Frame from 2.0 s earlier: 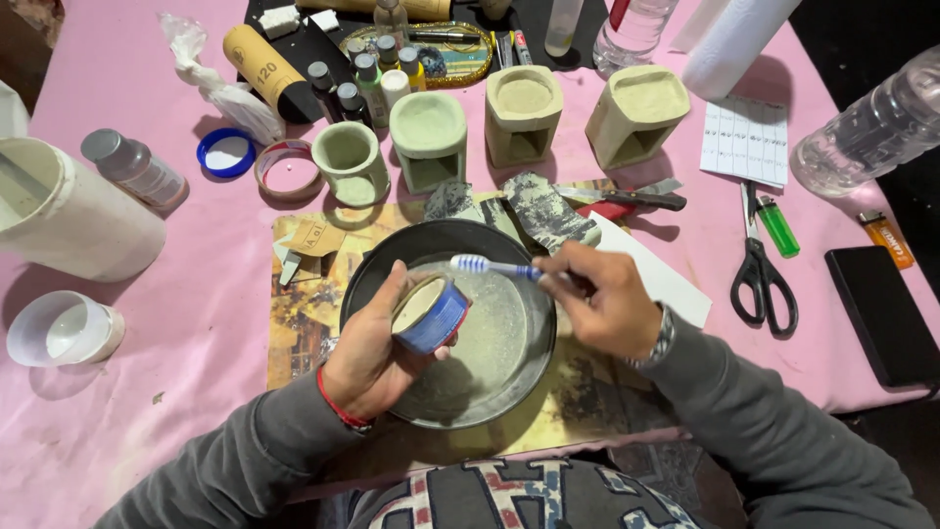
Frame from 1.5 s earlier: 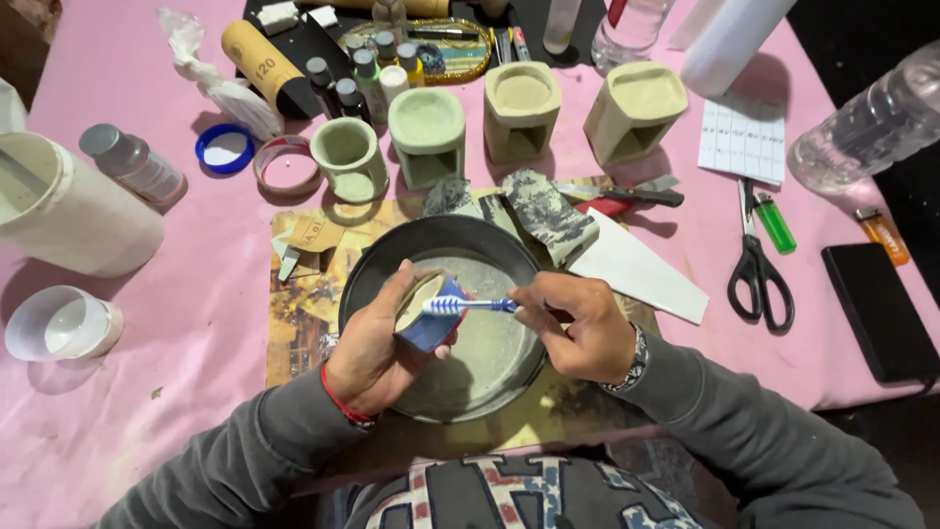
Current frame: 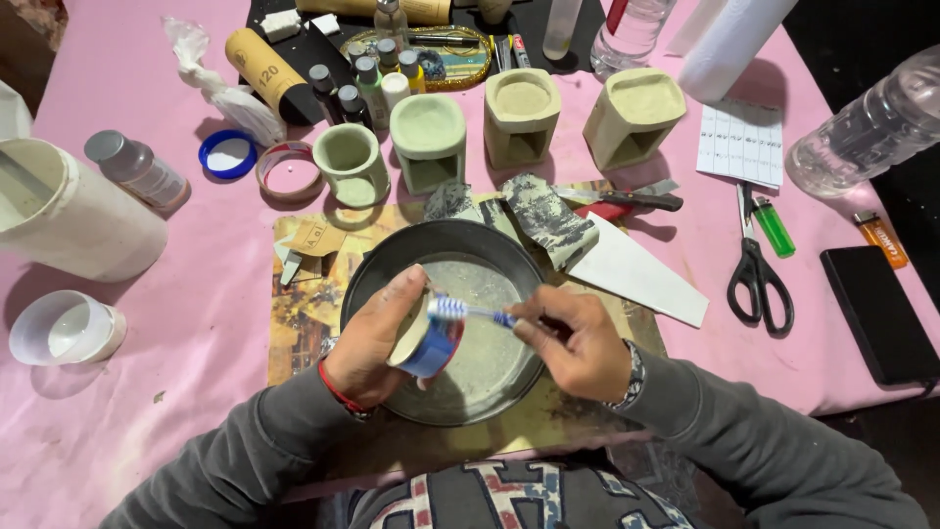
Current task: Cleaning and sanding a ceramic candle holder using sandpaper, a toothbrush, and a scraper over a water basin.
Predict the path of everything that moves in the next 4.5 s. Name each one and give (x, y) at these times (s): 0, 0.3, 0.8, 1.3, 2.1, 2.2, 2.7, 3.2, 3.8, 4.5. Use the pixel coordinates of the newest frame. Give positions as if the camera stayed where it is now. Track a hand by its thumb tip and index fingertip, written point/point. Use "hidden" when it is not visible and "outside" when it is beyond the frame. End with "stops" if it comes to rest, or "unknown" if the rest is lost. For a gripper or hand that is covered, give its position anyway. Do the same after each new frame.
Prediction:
small round blue tin with cream filling: (426, 338) (426, 346) (432, 307) (435, 311) (429, 300) (432, 301) (435, 308) (437, 311) (438, 297) (444, 297)
blue and white toothbrush: (499, 317) (508, 325) (511, 306) (526, 290) (543, 276) (548, 267) (545, 284) (533, 293) (509, 329) (525, 316)
left hand: (413, 271)/(444, 304) (388, 268)/(446, 311) (404, 257)/(451, 294) (460, 350)/(422, 263) (450, 340)/(422, 253) (450, 341)/(427, 253) (449, 355)/(444, 265) (451, 364)/(452, 271) (442, 333)/(450, 251) (445, 330)/(449, 250)
right hand: (515, 334)/(514, 335) (532, 321)/(522, 317) (525, 321)/(523, 316) (539, 303)/(534, 298) (556, 294)/(549, 287) (563, 285)/(558, 279) (557, 296)/(555, 290) (548, 304)/(548, 286) (534, 336)/(524, 319) (546, 327)/(544, 317)

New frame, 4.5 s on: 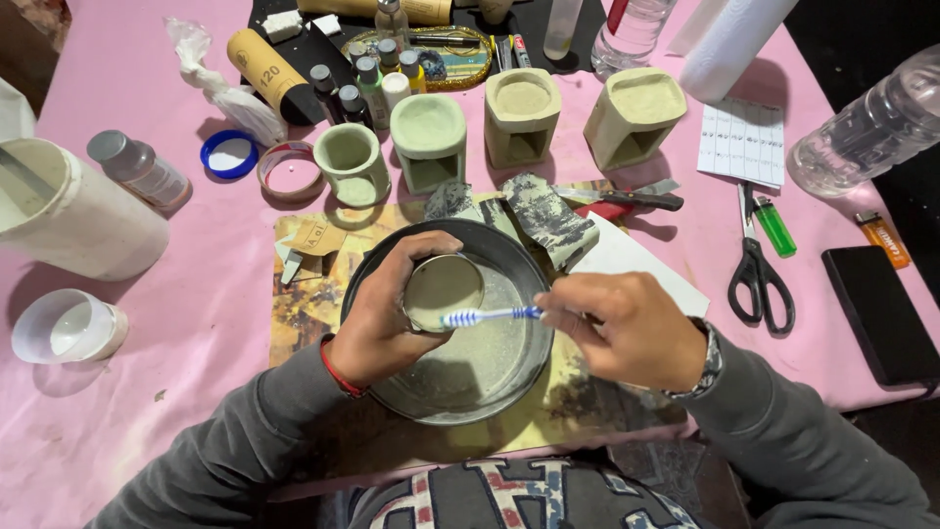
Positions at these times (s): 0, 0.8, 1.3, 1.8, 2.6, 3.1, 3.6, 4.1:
small round blue tin with cream filling: (444, 292) (446, 290) (444, 289) (434, 285) (457, 281) (459, 277) (440, 283) (428, 279)
blue and white toothbrush: (524, 312) (512, 309) (508, 315) (513, 313) (514, 297) (498, 290) (518, 303) (527, 304)
left hand: (445, 326)/(449, 245) (453, 325)/(452, 246) (444, 323)/(452, 244) (433, 323)/(438, 245) (432, 298)/(459, 263) (425, 288)/(459, 259) (427, 296)/(450, 250) (451, 317)/(445, 251)
right hand: (546, 322)/(543, 312) (533, 328)/(529, 317) (532, 325)/(528, 312) (536, 324)/(539, 313) (532, 306)/(539, 300) (527, 293)/(524, 279) (549, 301)/(545, 294) (544, 311)/(546, 301)

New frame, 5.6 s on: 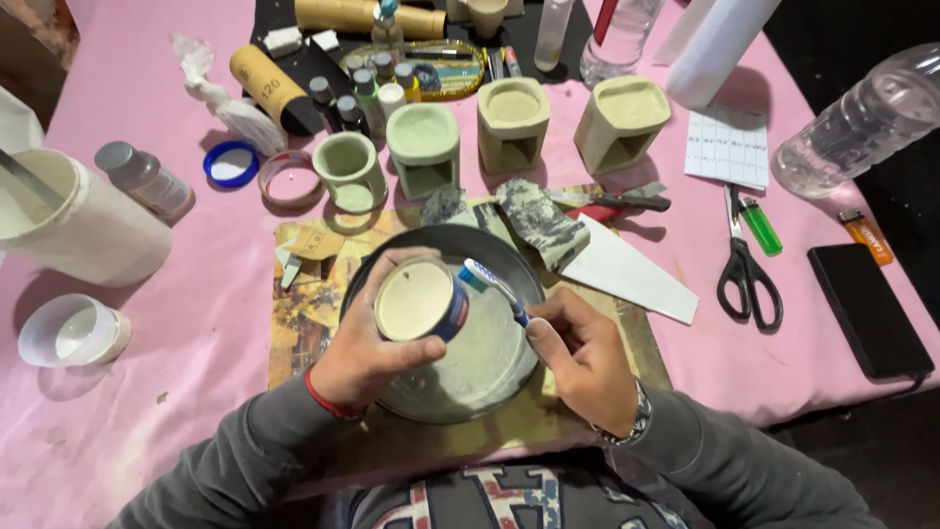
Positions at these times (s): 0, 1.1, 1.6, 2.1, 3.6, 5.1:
small round blue tin with cream filling: (421, 303) (435, 34) (337, 204) (359, 245) (482, 99) (468, 116)
blue and white toothbrush: (519, 310) (579, 324) (574, 325) (578, 323) (598, 310) (649, 296)
beige square ceramic candle holder: (513, 128) (513, 128) (513, 128) (513, 128) (513, 128) (538, 75)
left hand: (442, 349)/(432, 260) (442, 78)/(427, 9) (332, 241)/(324, 192) (355, 273)/(352, 221) (462, 124)/(477, 88) (547, 82)/(522, 35)
right hand: (529, 328)/(529, 332) (593, 339)/(589, 330) (589, 340)/(587, 330) (592, 336)/(590, 327) (608, 327)/(604, 316) (654, 317)/(649, 312)

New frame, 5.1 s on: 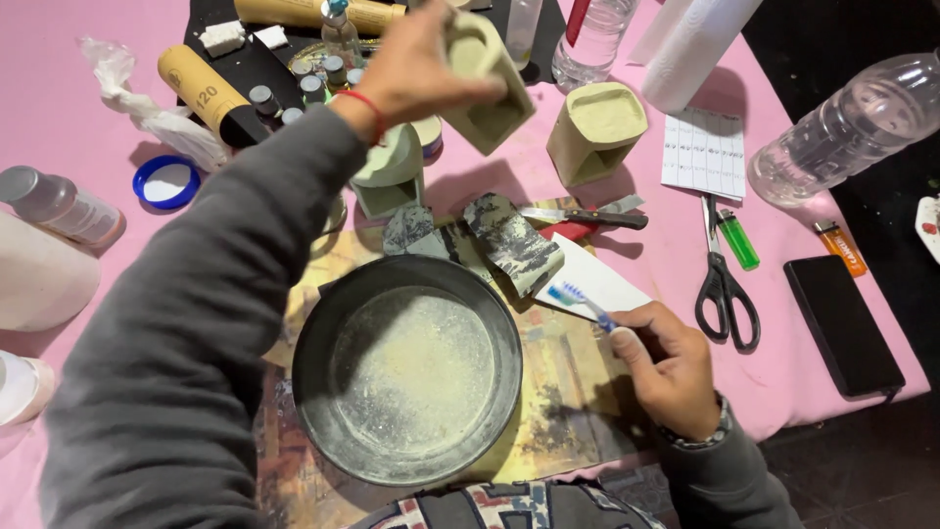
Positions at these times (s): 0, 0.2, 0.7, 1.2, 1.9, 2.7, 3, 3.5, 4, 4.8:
blue and white toothbrush: (605, 319) (598, 332) (502, 318) (533, 357) stops
beige square ceramic candle holder: (485, 84) (439, 99) (389, 336) (410, 321) (411, 316) (412, 335) (400, 323) (389, 305) (395, 318) (397, 321)
left hand: (497, 89)/(469, 37) (411, 62)/(431, 71) (335, 323)/(368, 298) (370, 340)/(356, 262) (370, 377)/(347, 321) (392, 421)/(361, 321) (329, 381)/(366, 287) (304, 268)/(396, 261) (345, 313)/(367, 267) (329, 305)/(392, 284)
right hand: (612, 337)/(608, 330) (612, 344)/(611, 330) (543, 337)/(537, 298) (458, 335)/(434, 260) (441, 391)/(460, 264) (483, 336)/(428, 310) (476, 365)/(427, 291) (424, 375)/(409, 299) (434, 380)/(420, 304) (442, 390)/(421, 317)

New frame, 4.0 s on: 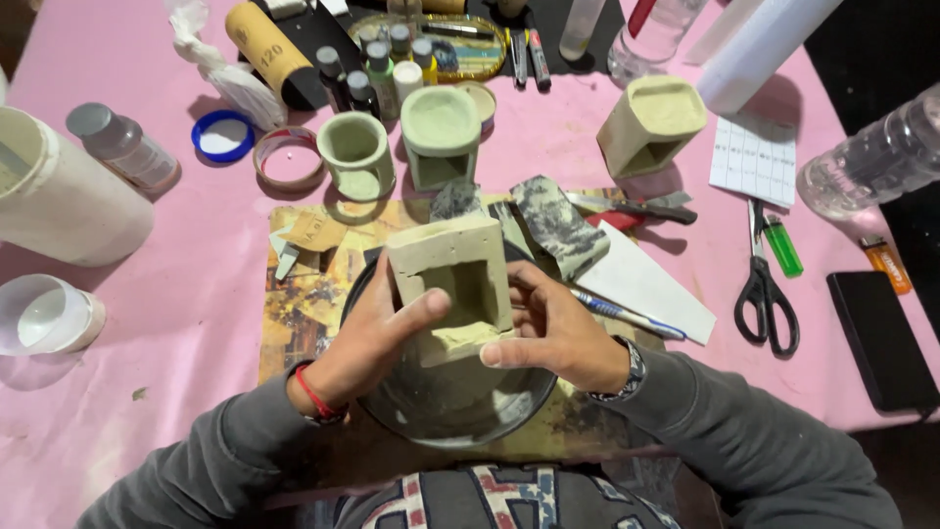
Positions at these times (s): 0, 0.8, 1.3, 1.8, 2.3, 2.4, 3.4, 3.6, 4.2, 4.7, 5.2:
beige square ceramic candle holder: (452, 289) (451, 294) (440, 309) (460, 306) (446, 318) (439, 330) (431, 335) (434, 340) (429, 319) stops
dark-handled knife: (634, 207) (634, 207) (634, 207) (634, 207) (634, 207) (629, 216) (688, 220) (687, 291) (600, 375) (526, 367) (505, 363)
left hand: (415, 275)/(431, 236) (397, 267)/(451, 256) (390, 276)/(445, 275) (387, 300)/(458, 281) (385, 292)/(453, 266) (377, 292)/(452, 281) (355, 301)/(435, 283) (356, 320)/(437, 285) (351, 302)/(420, 266) (417, 404)/(418, 260) (440, 397)/(415, 248)
right hand: (492, 350)/(477, 279) (494, 363)/(475, 292) (495, 366)/(475, 301) (514, 366)/(482, 313) (607, 236)/(602, 208) (637, 221)/(639, 197) (707, 245)/(712, 226) (688, 316)/(708, 249) (617, 380)/(594, 379) (520, 373)/(553, 380) (502, 359)/(524, 369)

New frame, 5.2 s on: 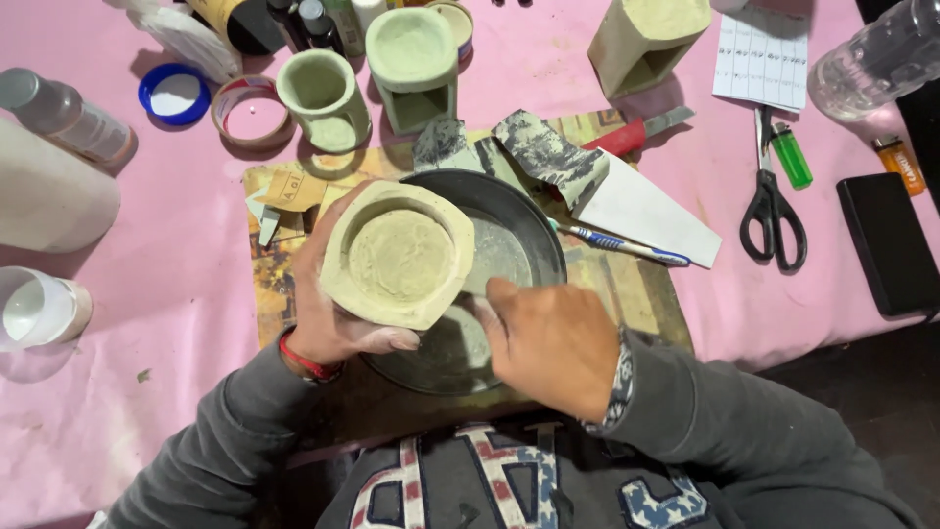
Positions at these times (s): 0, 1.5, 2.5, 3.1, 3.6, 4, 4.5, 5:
beige square ceramic candle holder: (399, 262) (395, 244) (397, 274) (407, 283) (419, 280) (417, 279) (402, 272) (415, 279)
dark-handled knife: (479, 298) (467, 292) (539, 321) (533, 350) (503, 347) (504, 349) (504, 347) (512, 355)
left hand: (412, 340)/(373, 180) (406, 315)/(377, 180) (294, 243)/(400, 203) (333, 293)/(412, 213) (369, 314)/(403, 217) (367, 310)/(399, 213) stops
right hand: (482, 294)/(507, 302) (473, 298)/(494, 313) (553, 350)/(529, 315) (603, 389)/(515, 338) (548, 394)/(479, 337) (549, 403)/(487, 339) (553, 403)/(488, 328) (552, 401)/(491, 328)

